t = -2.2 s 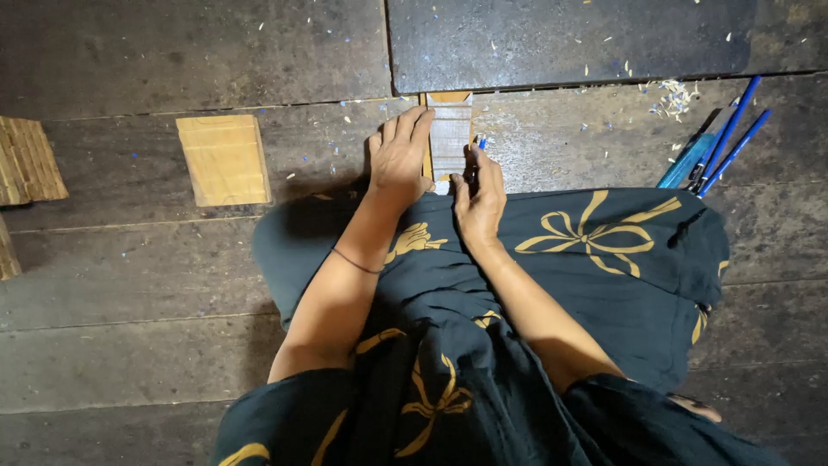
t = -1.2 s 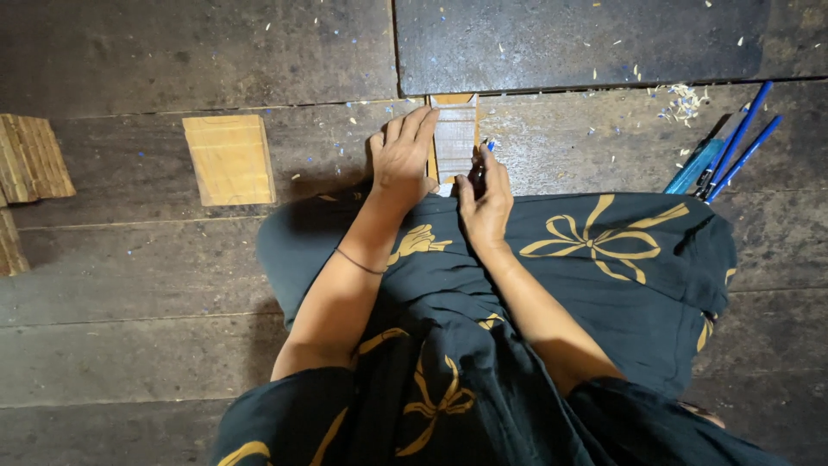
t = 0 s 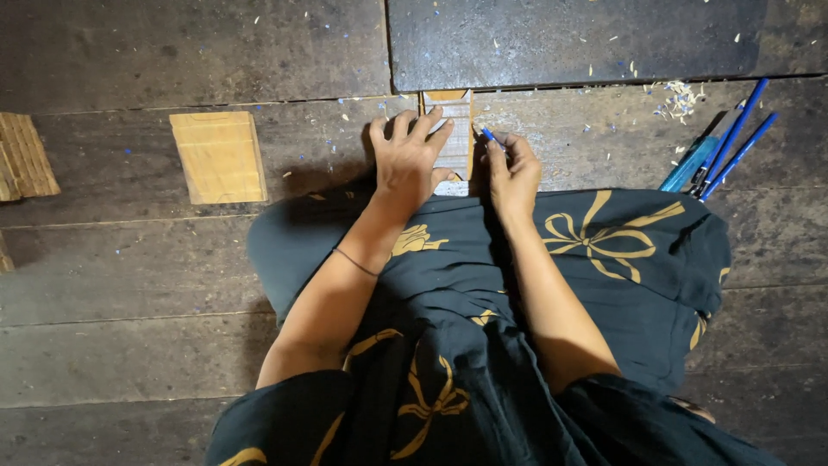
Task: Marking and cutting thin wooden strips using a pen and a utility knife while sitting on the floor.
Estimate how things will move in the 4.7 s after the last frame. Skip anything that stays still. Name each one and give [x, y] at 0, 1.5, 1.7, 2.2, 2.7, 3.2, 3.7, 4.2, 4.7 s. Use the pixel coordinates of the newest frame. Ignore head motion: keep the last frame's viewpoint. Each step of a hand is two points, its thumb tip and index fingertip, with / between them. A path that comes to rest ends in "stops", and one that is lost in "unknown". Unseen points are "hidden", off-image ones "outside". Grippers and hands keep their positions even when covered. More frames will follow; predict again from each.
short blue pencil: [490, 136] [481, 112] [477, 98] [472, 182] hidden hidden hidden [492, 144] [452, 104]
left hand: [446, 177]/[449, 126] [447, 174]/[450, 125] [448, 176]/[449, 126] [446, 150]/[448, 125] [452, 117]/outside [440, 104]/outside [433, 84]/outside [448, 121]/[453, 121] [445, 174]/[444, 127]
right hand: [492, 142]/[492, 136] [489, 118]/[486, 116] [484, 103]/[480, 101] [479, 203]/[474, 178] [433, 169]/[425, 128] [427, 146]/[422, 150] [442, 216]/[446, 217] [501, 156]/[499, 147] [462, 108]/[460, 101]

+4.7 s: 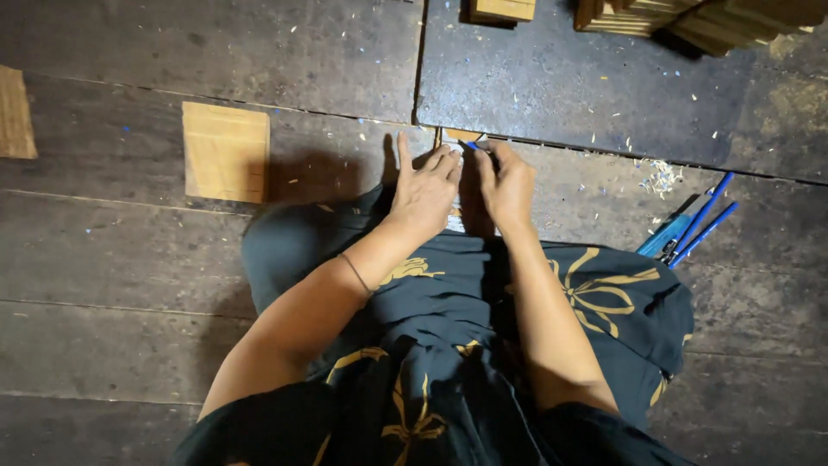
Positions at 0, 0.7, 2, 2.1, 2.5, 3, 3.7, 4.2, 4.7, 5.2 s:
short blue pencil: [472, 146] [452, 128] hidden hidden hidden hidden hidden hidden hidden [527, 183]
grey notched metal template: [455, 175] [455, 175] [455, 175] [455, 175] [455, 175] [455, 175] [455, 175] [455, 175] [455, 175] [492, 174]
left hand: [452, 209]/[459, 165] [452, 206]/[454, 178] [441, 188]/[458, 167] [442, 187]/[459, 166] [443, 185]/[457, 169] [446, 185]/[458, 175] [436, 188]/[454, 172] [438, 188]/[455, 174] [433, 187]/[454, 177] [431, 168]/[438, 143]
right hand: [481, 152]/[480, 145] [460, 139]/[457, 138] [486, 136]/[486, 144] [485, 136]/[487, 144] [494, 137]/[493, 142] [488, 148]/[491, 150] [456, 227]/[456, 211] [460, 230]/[457, 212] [466, 241]/[469, 242] [473, 210]/[521, 182]

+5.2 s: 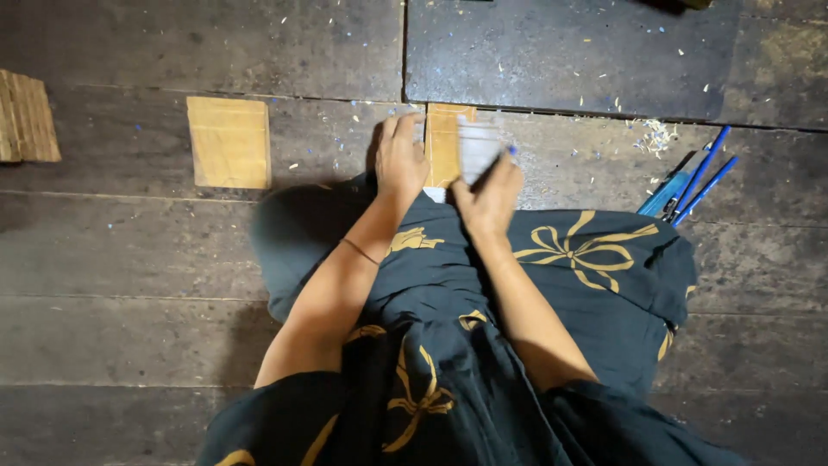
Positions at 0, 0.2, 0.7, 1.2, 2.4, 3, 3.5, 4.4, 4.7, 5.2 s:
short blue pencil: [512, 150] [567, 171] [563, 167] [562, 163] [564, 157] [562, 157] [559, 160] [554, 157] [538, 167] [517, 171]
grey notched metal template: [479, 146] [534, 158] [527, 153] [527, 153] [531, 144] [528, 150] [526, 150] [525, 148] [506, 159] [528, 165]
thin yellow wooden tile: [448, 144] [447, 146] [448, 131] [403, 37] outside stops
thin yellow wooden tile: hidden hidden hidden hidden outside outside [454, 150] [456, 146] [438, 157] [438, 157]
left hand: [419, 145]/[423, 120] [462, 165]/[426, 115] [466, 175]/[424, 104] [421, 84]/outside outside [586, 54]/outside [445, 194]/[454, 134] [448, 190]/[457, 121] [444, 226]/[447, 212] [419, 301]/[423, 286]
right hand: [462, 183]/[506, 150] [504, 180]/[559, 166] [503, 175]/[555, 165] [507, 175]/[556, 159] [510, 169]/[557, 154] [507, 171]/[554, 156] [502, 174]/[552, 157] [500, 169]/[545, 154] [486, 182]/[529, 164] [501, 191]/[546, 183]

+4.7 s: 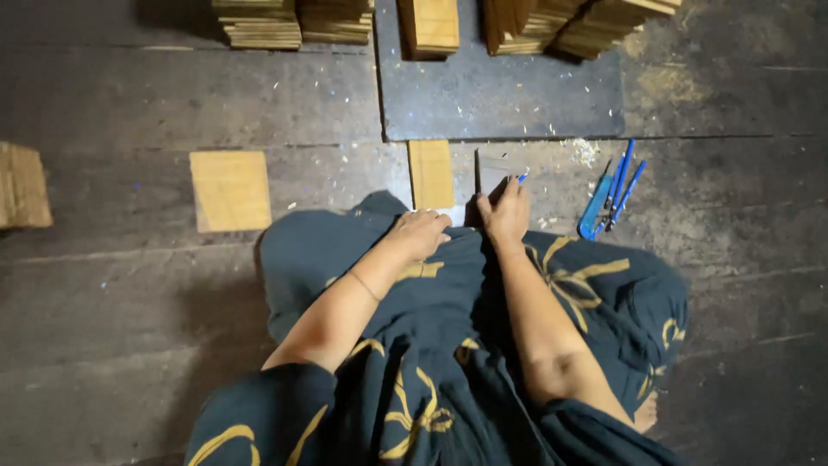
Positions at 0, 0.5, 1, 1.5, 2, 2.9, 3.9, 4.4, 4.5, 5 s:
short blue pencil: [523, 179] [507, 181] [489, 184] [480, 171] [475, 169] [478, 172] [477, 171] [470, 149] stops
grey notched metal template: [494, 176] [516, 171] [456, 186] [452, 176] stops
thin yellow wooden tile: [431, 175] [431, 175] [431, 175] [447, 174] stops
left hand: [449, 237]/[449, 226] [439, 300]/[440, 290] [430, 222]/[431, 202] [445, 212]/[431, 167] [442, 209]/[439, 170] [443, 210]/[438, 171] [452, 204]/[450, 174] stops
right hand: [481, 196]/[514, 177] [497, 195]/[532, 188] [446, 210]/[483, 182] [448, 210]/[473, 170] [452, 206]/[467, 171] [447, 206]/[470, 174] [481, 178]/[480, 170] [476, 160]/[472, 155] [475, 161]/[471, 159] [496, 207]/[491, 209]

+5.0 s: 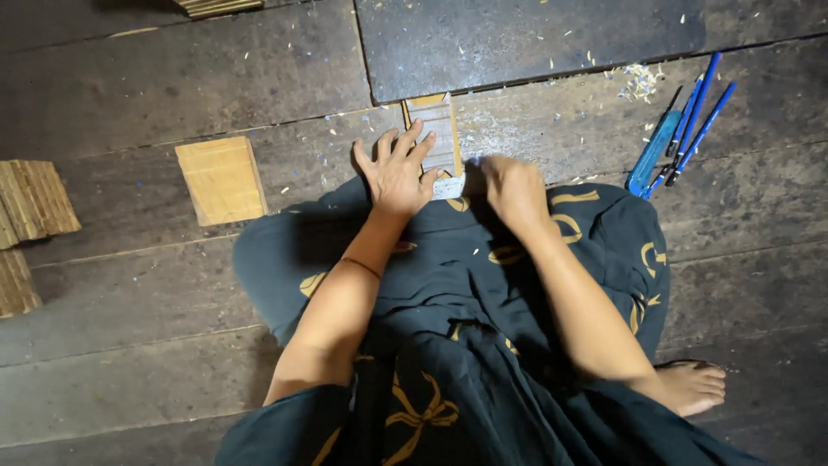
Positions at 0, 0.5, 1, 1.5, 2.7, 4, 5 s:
short blue pencil: [454, 99] [454, 99] [450, 135] [445, 175] hidden hidden [416, 103]
left hand: [435, 172]/[431, 139] [436, 172]/[432, 139] [437, 171]/[433, 140] [427, 138]/[419, 133] [426, 118]/outside [427, 123]/[424, 9] [428, 164]/[423, 136]
right hand: [491, 172]/[487, 174] [470, 111]/[462, 105] [473, 192]/[470, 186] [452, 198]/[451, 172] [416, 162]/[413, 152] [445, 225]/[448, 221] [427, 108]/[420, 102]

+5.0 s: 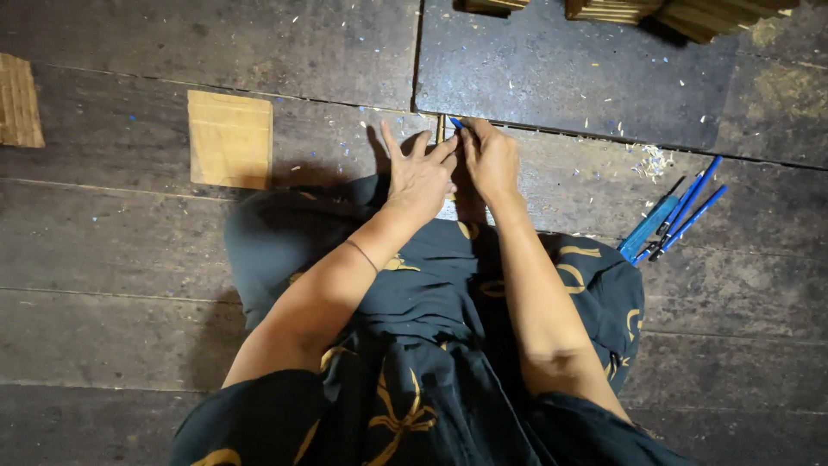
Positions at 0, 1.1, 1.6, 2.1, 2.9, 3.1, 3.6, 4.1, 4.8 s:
short blue pencil: [458, 124] hidden [473, 117] [470, 110] hidden hidden hidden [461, 204] [456, 203]
left hand: [453, 186]/[454, 157] [451, 185]/[454, 158] [451, 184]/[458, 150] [447, 185]/[455, 152] [445, 176]/[456, 151] [444, 173]/[456, 151] [443, 166]/[451, 159] [436, 177]/[458, 151] [451, 187]/[460, 150]
right hand: [467, 132]/[461, 125] [486, 125]/[476, 129] [489, 125]/[483, 125] [477, 117]/[470, 112] [491, 125]/[478, 127] [493, 126]/[481, 127] [486, 134]/[480, 125] [462, 214]/[465, 206] [465, 217]/[460, 201]

